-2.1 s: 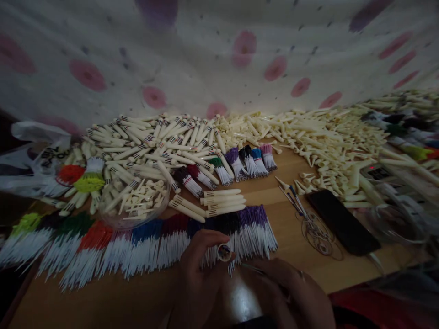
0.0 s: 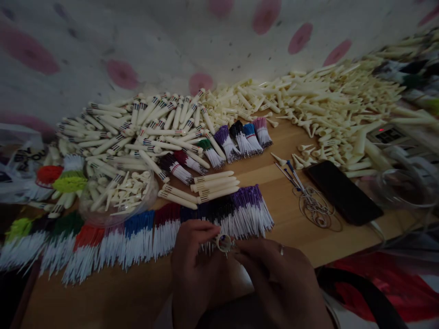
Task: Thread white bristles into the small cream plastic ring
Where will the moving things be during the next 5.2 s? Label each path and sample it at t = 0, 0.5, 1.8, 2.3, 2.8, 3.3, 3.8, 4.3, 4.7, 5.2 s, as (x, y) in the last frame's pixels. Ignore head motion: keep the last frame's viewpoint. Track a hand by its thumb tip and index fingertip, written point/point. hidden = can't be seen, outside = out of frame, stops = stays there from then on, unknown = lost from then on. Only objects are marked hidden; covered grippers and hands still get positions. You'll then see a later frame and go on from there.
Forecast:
cream plastic pen barrel: (224, 243) (227, 241) (228, 241) (228, 242) (227, 241) (220, 245) (220, 247) (225, 247) (224, 247) (219, 251)
left hand: (219, 237)/(219, 235) (229, 240)/(232, 229) (227, 238)/(231, 229) (228, 239)/(228, 235) (229, 238)/(228, 237) (225, 237)/(215, 244) (223, 242)/(221, 237) (226, 245)/(230, 234) (226, 247)/(227, 238) (228, 242)/(215, 243)
right hand: (241, 253)/(232, 251) (251, 247)/(239, 250) (256, 246)/(241, 249) (252, 248)/(238, 251) (251, 248)/(237, 252) (245, 253)/(234, 253) (253, 258)/(236, 252) (260, 255)/(245, 252) (258, 254)/(242, 252) (246, 263)/(228, 261)

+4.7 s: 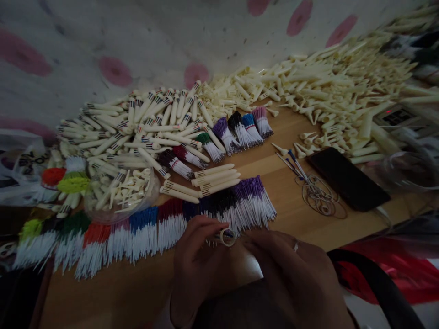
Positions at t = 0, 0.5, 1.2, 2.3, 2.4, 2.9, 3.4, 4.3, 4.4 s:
cream plastic pen barrel: (226, 238) (221, 242) (219, 243) (217, 239) stops
left hand: (228, 238)/(229, 230) (230, 233)/(217, 235) (231, 237)/(219, 237) (230, 233)/(219, 236) (231, 234)/(219, 237) (229, 234)/(218, 234) (227, 234)/(217, 234) stops
right hand: (260, 243)/(244, 242) (248, 253)/(230, 251) (249, 253)/(228, 250) (251, 245)/(233, 247) (250, 244)/(231, 247) (249, 249)/(231, 247) (247, 243)/(227, 245) (247, 242)/(236, 249) (247, 243)/(237, 252)

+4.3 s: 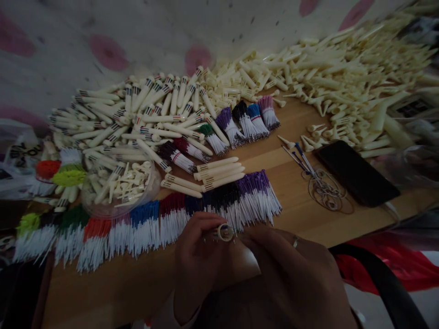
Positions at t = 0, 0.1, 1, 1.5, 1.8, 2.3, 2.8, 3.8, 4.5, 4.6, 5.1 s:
cream plastic pen barrel: (224, 233) (224, 232) (225, 239) (222, 239) (219, 237) (222, 241) (221, 253) (214, 267) (216, 275) (217, 272) (196, 246)
left hand: (228, 232)/(227, 229) (228, 236)/(227, 228) (222, 239)/(224, 234) (233, 237)/(216, 238) (230, 234)/(214, 237) (235, 239)/(218, 241) (231, 246)/(219, 249) (225, 258)/(210, 265) (227, 268)/(214, 274) (226, 265)/(215, 271) (208, 240)/(201, 243)
right hand: (256, 239)/(243, 246) (256, 239)/(245, 248) (257, 248)/(245, 255) (248, 252)/(238, 259) (245, 251)/(231, 249) (246, 252)/(237, 256) (243, 269)/(221, 252) (232, 285)/(213, 266) (239, 291)/(213, 271) (240, 286)/(217, 272) (261, 245)/(255, 236)

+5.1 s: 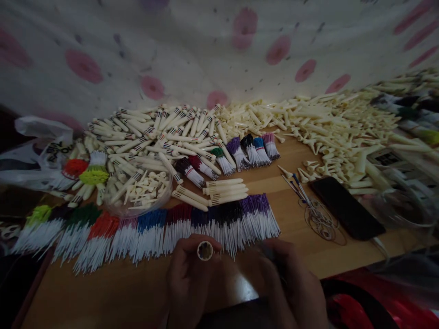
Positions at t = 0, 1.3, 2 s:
cream plastic pen barrel: (205, 250) (211, 247) (218, 263)
teal-handled tweezers: (268, 253) (289, 228) (288, 228)
left hand: (215, 247)/(210, 248) (215, 249)/(211, 241) (227, 263)/(225, 264)
right hand: (263, 255)/(257, 247) (280, 220)/(279, 221) (281, 223)/(277, 220)

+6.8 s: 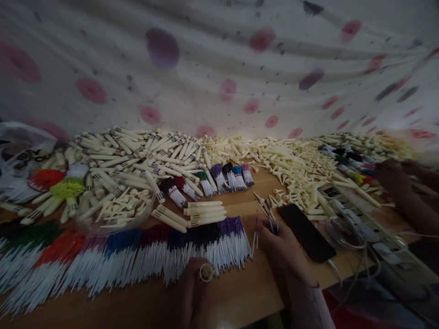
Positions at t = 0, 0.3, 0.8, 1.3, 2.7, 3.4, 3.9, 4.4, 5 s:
cream plastic pen barrel: (206, 272) (247, 259) (247, 266) (252, 286) (239, 269) (224, 273) (213, 273) (204, 286) (172, 291)
teal-handled tweezers: (273, 226) (279, 243) (278, 256) (279, 256) (272, 253) (263, 217) (269, 227) (264, 262) (228, 265)
purple-tipped white refill: (255, 234) (256, 230) (249, 242) (257, 252) (249, 284) (251, 240) hidden hidden hidden
left hand: (210, 276)/(214, 272) (251, 273)/(254, 260) (249, 284)/(250, 266) (253, 308)/(252, 284) (245, 284)/(247, 268) (228, 279)/(231, 267) (217, 268)/(220, 260) (212, 277)/(216, 270) (171, 280)/(165, 275)
right hand: (255, 222)/(260, 234) (252, 231)/(252, 241) (244, 253)/(251, 257) (248, 264)/(255, 266) (241, 259)/(250, 265) (244, 221)/(253, 229) (253, 230)/(255, 231) (261, 273)/(246, 249) (225, 269)/(219, 288)

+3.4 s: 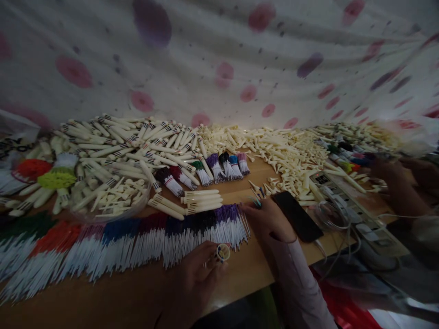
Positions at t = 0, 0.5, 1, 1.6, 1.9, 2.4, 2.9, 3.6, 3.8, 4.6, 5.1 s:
cream plastic pen barrel: (221, 254) (210, 254) (202, 266) (171, 271) (166, 269) (152, 282) (127, 289) (126, 296) (125, 297) (120, 302) (122, 296)
teal-handled tweezers: (258, 203) (263, 212) (258, 242) (225, 246) (212, 248) (205, 242) (193, 235) (170, 222) (172, 221) (173, 224) (185, 224)
left hand: (224, 259)/(227, 249) (214, 250)/(216, 243) (209, 258)/(213, 251) (170, 263)/(164, 258) (167, 261)/(161, 256) (158, 277)/(155, 268) (133, 280)/(129, 278) (129, 289)/(123, 286) (128, 290)/(120, 290) (129, 291)/(117, 290) (130, 285)/(120, 285)
right hand: (240, 207)/(248, 214) (248, 215)/(250, 216) (255, 252)/(242, 232) (221, 250)/(216, 267) (209, 254)/(203, 271) (203, 248)/(195, 252) (185, 243)/(189, 254) (168, 229)/(170, 235) (168, 229)/(171, 234) (161, 234)/(166, 240) (168, 231)/(175, 236)

